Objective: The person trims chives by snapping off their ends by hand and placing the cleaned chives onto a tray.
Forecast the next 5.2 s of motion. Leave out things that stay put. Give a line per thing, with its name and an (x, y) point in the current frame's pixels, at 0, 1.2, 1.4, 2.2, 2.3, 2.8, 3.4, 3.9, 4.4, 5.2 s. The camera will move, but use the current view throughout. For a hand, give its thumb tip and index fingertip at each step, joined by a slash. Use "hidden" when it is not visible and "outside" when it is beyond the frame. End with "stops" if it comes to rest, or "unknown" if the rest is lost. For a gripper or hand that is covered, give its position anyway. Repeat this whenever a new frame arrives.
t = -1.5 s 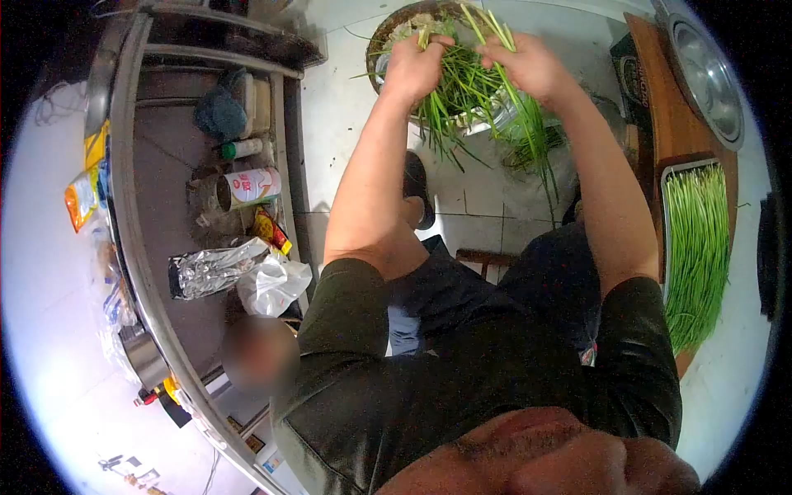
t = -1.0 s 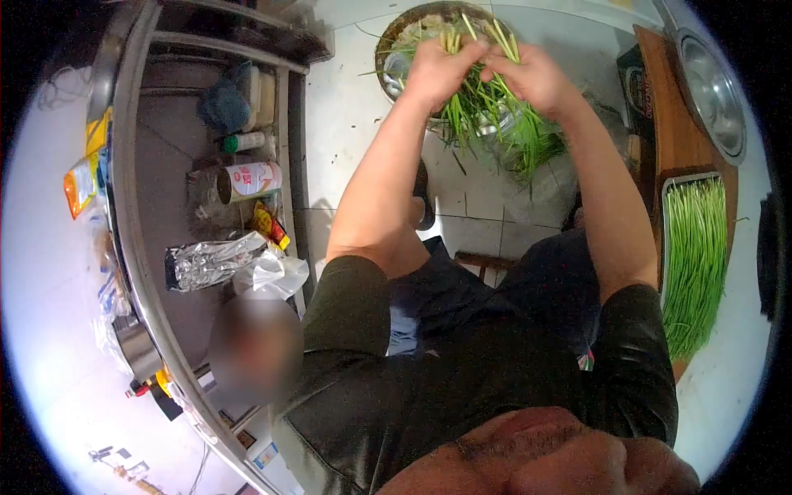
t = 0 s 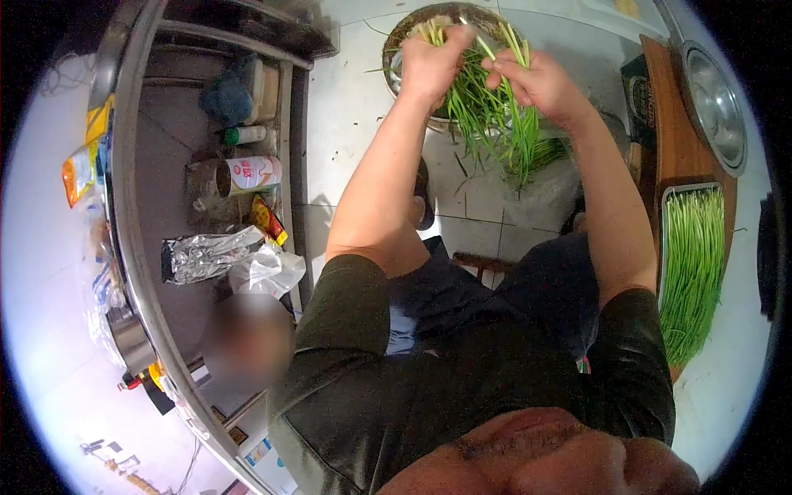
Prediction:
bunch of green chives: (458, 89) (458, 105) (462, 108) (465, 113) (468, 111) (463, 112) (467, 107) (467, 106) (470, 99) (460, 90)
bunch of green chives: (521, 101) (533, 100) (538, 101) (538, 109) (538, 108) (534, 103) (534, 104) (522, 115) (528, 113) (506, 106)
left hand: (465, 32)/(465, 44) (462, 35)/(472, 41) (468, 43)/(479, 46) (461, 40)/(485, 47) (461, 39)/(489, 48) (449, 34)/(482, 42) (467, 36)/(479, 40) (486, 53)/(485, 67) (498, 47)/(496, 61) (474, 34)/(470, 40)
right hand: (495, 64)/(483, 68) (506, 47)/(507, 59) (505, 46)/(506, 53) (502, 49)/(496, 56) (500, 52)/(494, 56) (500, 49)/(496, 50) (493, 62)/(495, 65) (486, 96)/(487, 95) (488, 82)/(486, 79) (493, 65)/(491, 61)

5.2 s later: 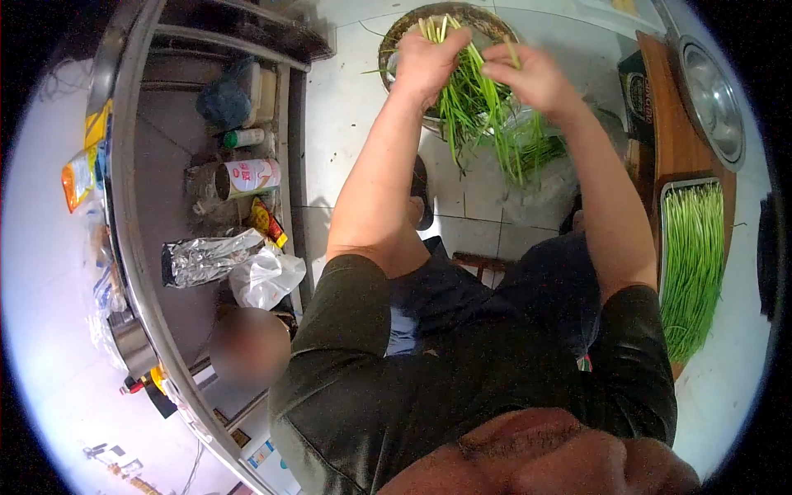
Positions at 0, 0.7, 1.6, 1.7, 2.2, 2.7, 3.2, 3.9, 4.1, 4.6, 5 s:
bunch of green chives: (502, 104) (515, 86) (519, 94) stops
left hand: (469, 32)/(465, 38) (473, 40)/(469, 52) (458, 27)/(452, 34) (474, 38)/(468, 42) (473, 39)/(472, 49) (481, 46)/(479, 53) (473, 42)/(469, 56) (456, 31)/(457, 43) (480, 44)/(476, 55) (463, 37)/(465, 51) (440, 28)/(436, 36)
right hand: (489, 63)/(487, 59) (504, 41)/(502, 44) (503, 53)/(502, 61) (497, 54)/(497, 61) (497, 55)/(498, 69) (494, 57)/(499, 74) (497, 57)/(501, 69) (494, 52)/(501, 66) (493, 53)/(501, 67) (494, 58)/(502, 77) (500, 58)/(500, 71)

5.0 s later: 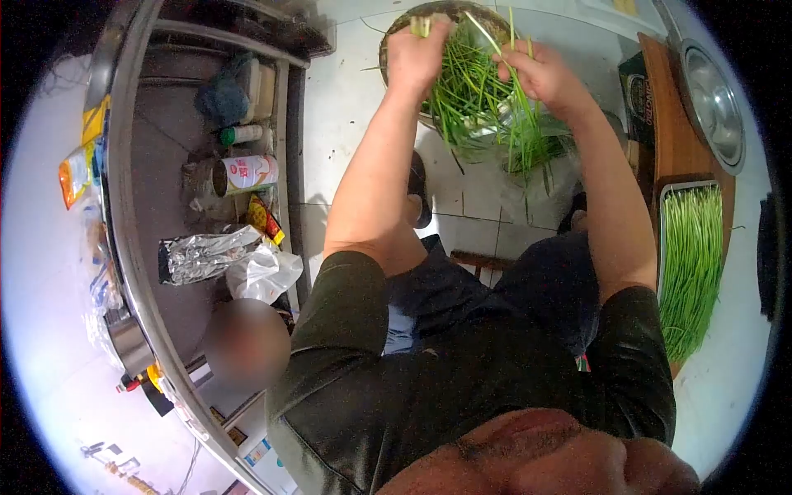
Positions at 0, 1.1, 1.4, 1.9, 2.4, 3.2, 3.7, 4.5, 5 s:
bunch of green chives: (443, 89) (450, 91) (444, 89) (452, 89) (440, 96) (450, 99) (453, 101) (463, 95) (462, 100)
bunch of green chives: (520, 94) (514, 96) (517, 94) (516, 96) (525, 91) (539, 92) (534, 94) (524, 99) (512, 98)
left hand: (443, 26)/(438, 34) (446, 19)/(450, 38) (436, 19)/(441, 34) (441, 20)/(446, 27) (448, 34)/(450, 44) (461, 42)/(469, 41) (465, 45)/(472, 50) (476, 33)/(472, 43) (497, 52)/(498, 58)
right hand: (503, 57)/(502, 71) (496, 58)/(498, 71) (502, 54)/(501, 66) (498, 58)/(500, 71) (508, 47)/(508, 59) (516, 48)/(517, 57) (518, 41)/(519, 57) (498, 55)/(500, 68) (488, 74)/(495, 87)

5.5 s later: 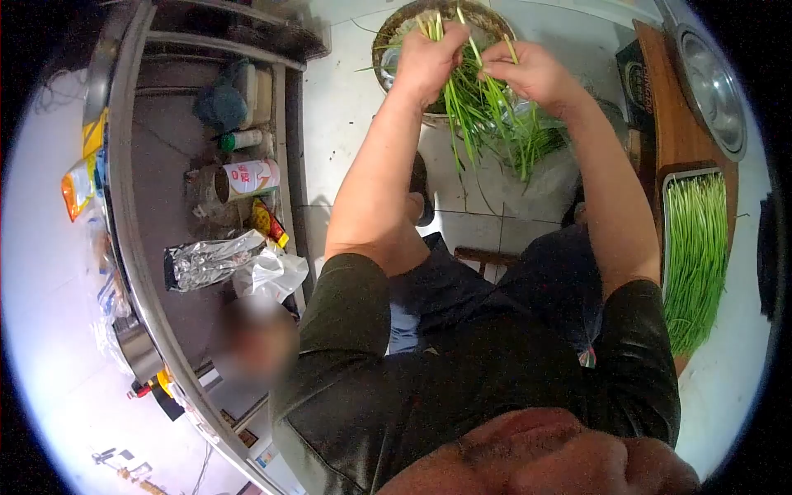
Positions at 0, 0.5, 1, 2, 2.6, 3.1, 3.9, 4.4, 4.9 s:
bunch of green chives: (505, 97) (508, 87) (504, 82) (501, 85) (505, 81) (508, 78) (511, 79) (512, 80) (518, 91)
left hand: (463, 30)/(465, 44) (482, 46)/(481, 48) (432, 16)/(441, 31) (447, 22)/(452, 41) (468, 34)/(464, 45) (431, 16)/(441, 35) (437, 22)/(441, 33) (446, 28)/(450, 29) (470, 45)/(473, 45)
right hand: (487, 70)/(484, 76) (487, 62)/(484, 64) (488, 52)/(487, 66) (487, 61)/(486, 66) (484, 56)/(486, 56) (486, 56)/(490, 54) (487, 58)/(492, 52) (490, 50)/(497, 51) (488, 51)/(487, 41)

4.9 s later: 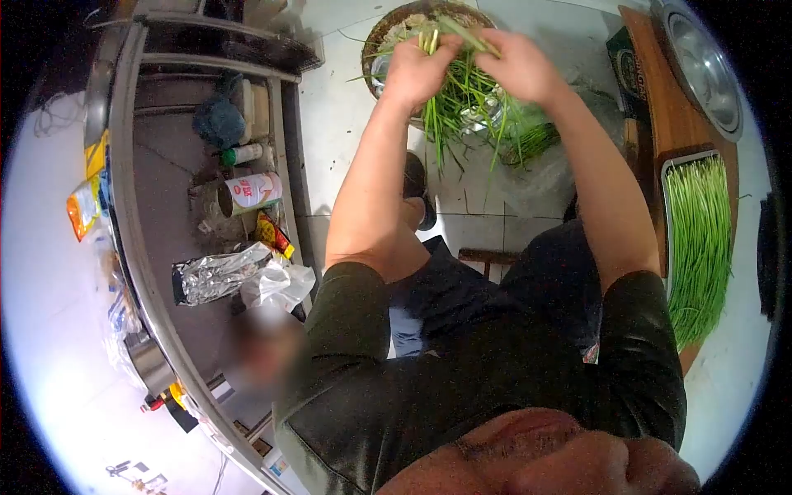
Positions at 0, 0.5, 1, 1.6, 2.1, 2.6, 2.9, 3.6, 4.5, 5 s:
bunch of green chives: (505, 89) (496, 86) (495, 82) (488, 76) (499, 73) (501, 64) (490, 65) (489, 60) stops
left hand: (452, 48)/(456, 47) (445, 25)/(452, 44) (464, 41)/(460, 53) (442, 32)/(444, 44) (459, 44)/(454, 51) (411, 23)/(411, 37) (462, 40)/(457, 46) (438, 29)/(444, 40) (466, 45)/(462, 54) (431, 28)/(436, 39)
right hand: (470, 52)/(470, 42) (461, 58)/(465, 64) (470, 68)/(469, 60) (488, 41)/(487, 43) (475, 54)/(473, 49) (487, 44)/(488, 43) (475, 51)/(475, 53) (473, 48)/(470, 53) (476, 59)/(467, 62) (476, 55)/(465, 56)

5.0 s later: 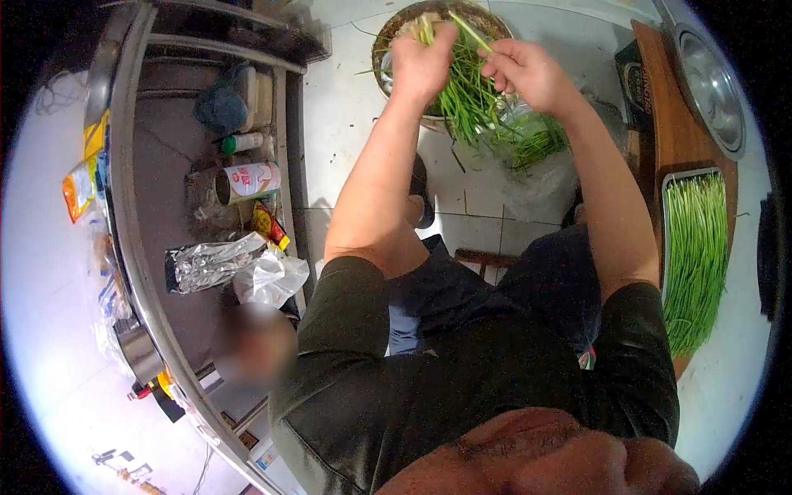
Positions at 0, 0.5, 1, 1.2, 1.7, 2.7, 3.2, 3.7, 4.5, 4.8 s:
bunch of green chives: (454, 89) (458, 95) (459, 95) (460, 96) (457, 93) (462, 93) (469, 98) (461, 95) (449, 93) (452, 92)
left hand: (449, 27)/(453, 38) (465, 38)/(460, 45) (469, 44)/(463, 50) (466, 42)/(461, 51) (455, 34)/(458, 45) (467, 37)/(466, 50) (472, 45)/(476, 50) (463, 39)/(464, 51) (454, 27)/(454, 38) (459, 31)/(457, 42)

